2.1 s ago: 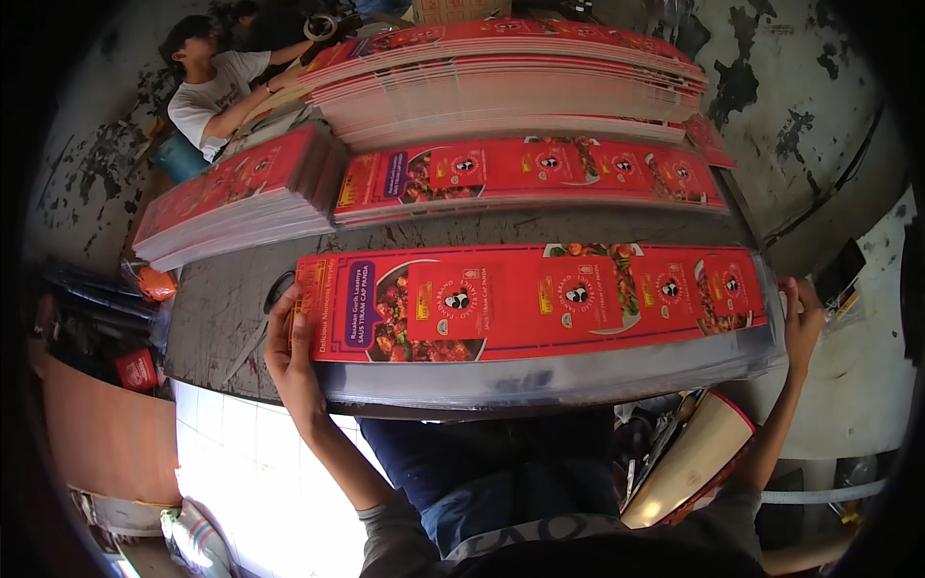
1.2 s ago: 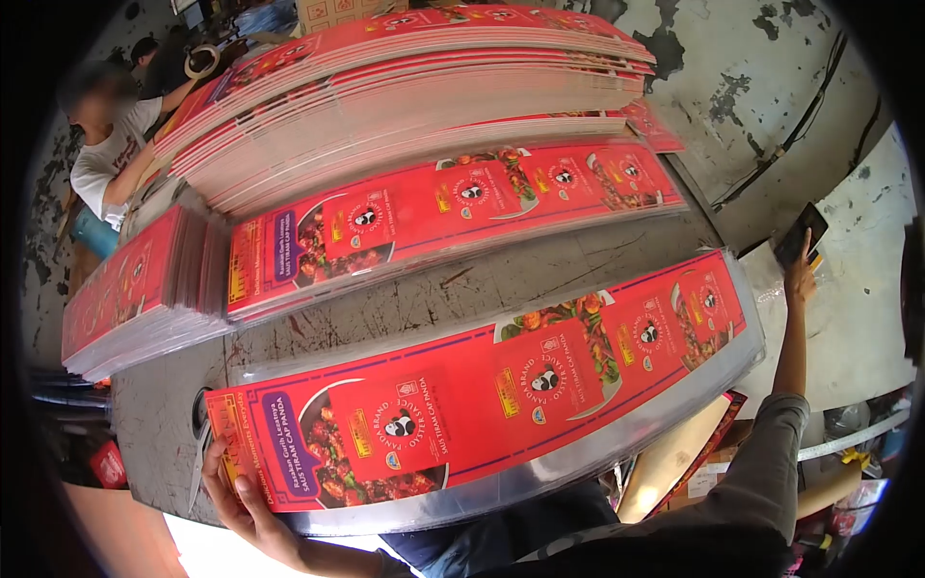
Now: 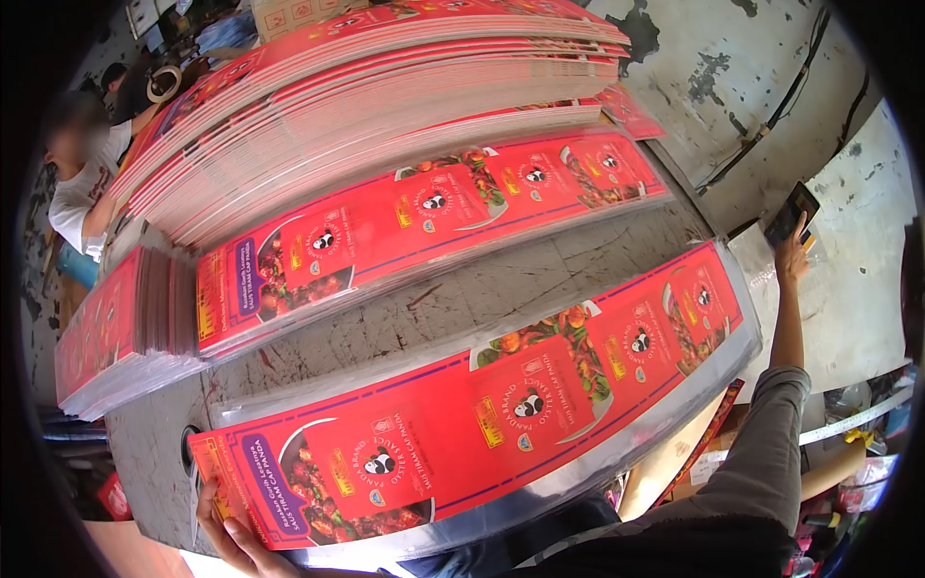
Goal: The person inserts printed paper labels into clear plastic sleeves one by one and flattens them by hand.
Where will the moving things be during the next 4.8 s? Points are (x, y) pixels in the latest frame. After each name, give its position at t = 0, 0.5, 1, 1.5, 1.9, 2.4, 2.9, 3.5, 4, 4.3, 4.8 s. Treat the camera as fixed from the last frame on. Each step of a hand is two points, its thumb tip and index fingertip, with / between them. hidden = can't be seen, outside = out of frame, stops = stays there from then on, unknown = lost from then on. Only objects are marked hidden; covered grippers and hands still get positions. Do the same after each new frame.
long red printed paper label: (487, 419) (481, 424) (478, 422) (480, 422) (477, 424) (509, 400) (485, 327) (439, 276) (205, 369) (192, 424) (224, 408)
clear plastic sleeve: (520, 500) (520, 500) (520, 500) (520, 500) (520, 500) (520, 500) (520, 500) (434, 463) (443, 453) (436, 463) (444, 473)
left hand: (214, 524)/(203, 482) (212, 521)/(201, 480) (213, 522)/(203, 481) (217, 523)/(209, 483) (210, 519)/(199, 480) (328, 551)/(186, 460) (288, 475)/(180, 444) (265, 493)/(258, 495) (278, 498)/(268, 494) (277, 503)/(254, 503) (230, 497)/(229, 484)
right hand: (789, 240)/(804, 211) (791, 240)/(809, 209) (790, 238)/(809, 213) (788, 236)/(808, 209) (788, 233)/(808, 207) (618, 381)/(589, 267) (536, 332)/(534, 252) (503, 273)/(519, 195) (182, 347)/(204, 267) (156, 403)/(166, 363) (214, 376)/(226, 330)

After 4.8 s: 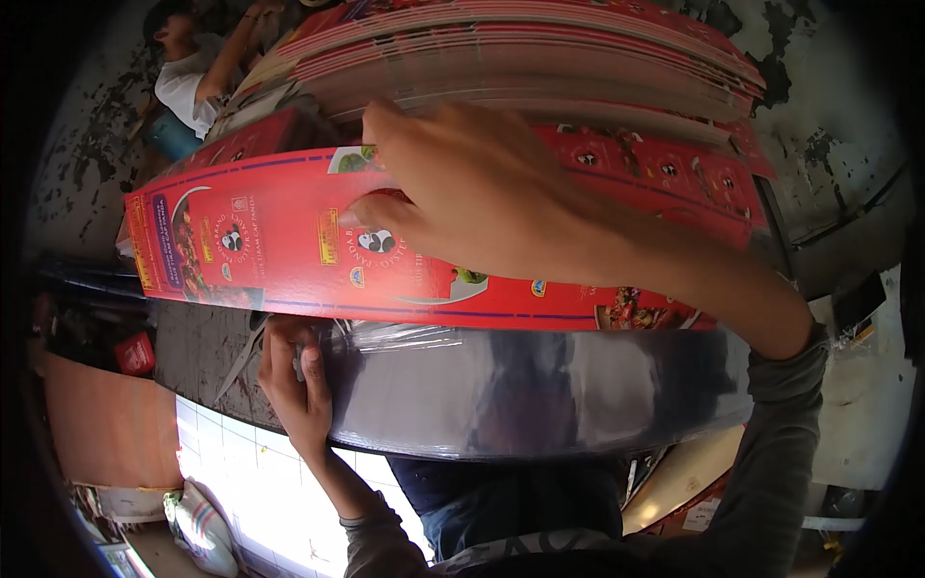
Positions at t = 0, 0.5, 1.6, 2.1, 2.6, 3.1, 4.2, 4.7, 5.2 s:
long red printed paper label: (376, 243) (325, 183) (338, 208) (334, 145) (354, 238) (582, 268) (578, 264) (570, 267) (583, 256)
clear plastic sleeve: (538, 379) (544, 374) (539, 388) (543, 379) (545, 391) (534, 380) (498, 376) (499, 377) (505, 372)
left hand: (312, 344)/(308, 338) (313, 349)/(320, 333) (319, 353)/(315, 348) (323, 365)/(316, 347) (307, 348)/(313, 341) (306, 328)/(302, 307) (311, 307)/(303, 270) (309, 305)/(307, 253) (314, 301)/(311, 267)
right hand: (383, 209)/(410, 177) (291, 137)/(332, 98) (327, 186)/(375, 132) (306, 120)/(353, 70) (340, 220)/(383, 166) (628, 265)/(640, 221) (640, 265)/(647, 212) (622, 263)/(632, 204) (647, 242)/(658, 191)

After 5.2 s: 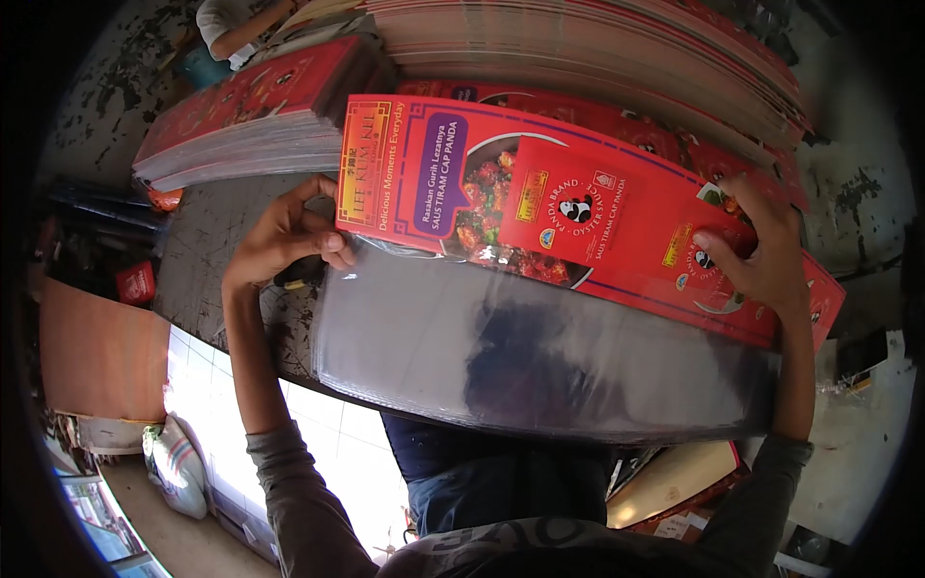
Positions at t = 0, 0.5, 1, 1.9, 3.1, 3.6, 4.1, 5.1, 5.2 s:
long red printed paper label: (636, 238) (639, 240) (638, 234) (647, 240) (642, 237) (636, 245) (620, 253) (638, 270) (638, 269)
clear plastic sleeve: (542, 344) (540, 347) (537, 346) (543, 349) (540, 349) (543, 350) (549, 349) (597, 373) (594, 376)
left hand: (342, 237)/(343, 201) (339, 238)/(344, 206) (336, 236)/(339, 207) (338, 234)/(345, 207) (337, 232)/(343, 202) (335, 231)/(340, 203) (340, 231)/(340, 196) (353, 206)/(347, 165) (356, 203)/(346, 161)
right hand: (701, 238)/(721, 191) (701, 241)/(720, 195) (698, 243)/(719, 192) (704, 249)/(731, 197) (700, 246)/(722, 192) (691, 252)/(701, 200) (670, 254)/(673, 211) (670, 263)/(680, 234) (671, 266)/(680, 231)

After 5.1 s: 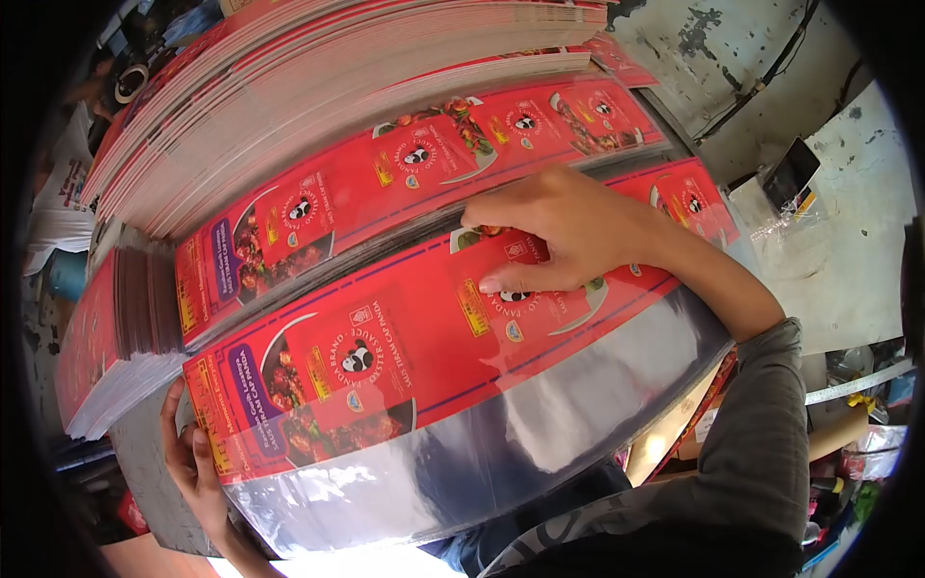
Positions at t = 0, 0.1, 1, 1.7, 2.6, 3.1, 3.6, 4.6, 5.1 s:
long red printed paper label: (462, 315) (463, 313) (463, 314) (464, 313) (427, 327) (438, 325) stops
clear plastic sleeve: (506, 412) (504, 417) (500, 417) (501, 412) (438, 435) (457, 436) (474, 430) stops
left hand: (193, 425)/(173, 382) (193, 423)/(169, 380) (190, 425)/(174, 377) (190, 424)/(173, 379) (266, 419)/(223, 356) (262, 421)/(229, 356) (229, 408)/(207, 363) (205, 406)/(190, 366) (207, 413)/(195, 373)
right hand: (494, 285)/(492, 237) (498, 286)/(490, 234) (502, 288)/(491, 234) (503, 287)/(487, 235) (555, 359)/(528, 221) (553, 340)/(525, 225) (667, 207)/(655, 156) (690, 182)/(679, 158) (687, 182)/(679, 161)

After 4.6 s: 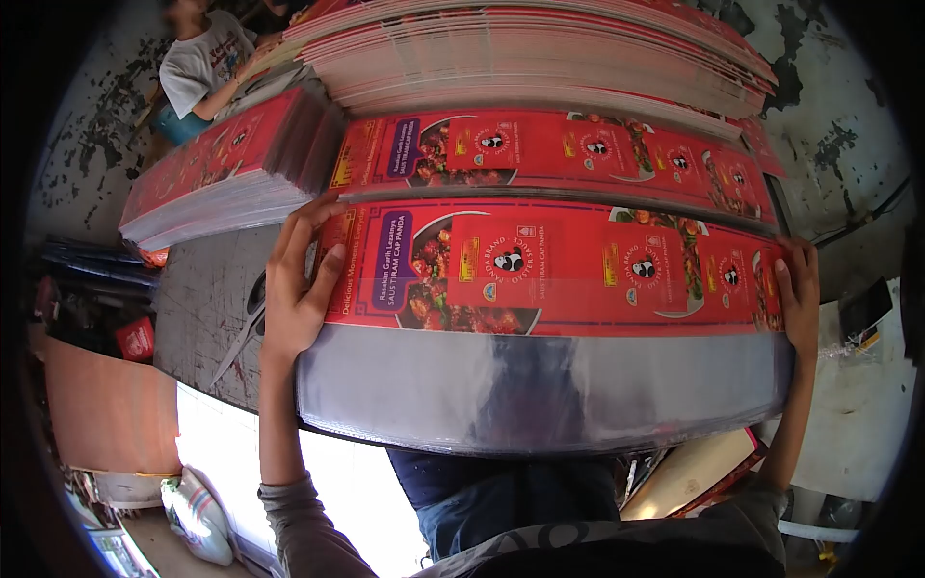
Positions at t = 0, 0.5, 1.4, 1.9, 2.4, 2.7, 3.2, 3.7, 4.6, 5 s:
long red printed paper label: (584, 264) (583, 265) (584, 265) (583, 272) (584, 277) (584, 280) (584, 286) stops
left hand: (335, 241)/(338, 205) (335, 247)/(341, 211) (335, 240)/(344, 211) (335, 238)/(343, 214) (334, 238)/(344, 217) (332, 238)/(341, 221) (332, 233)/(339, 220) (323, 229)/(322, 200) (324, 234)/(327, 215) (319, 238)/(325, 223)

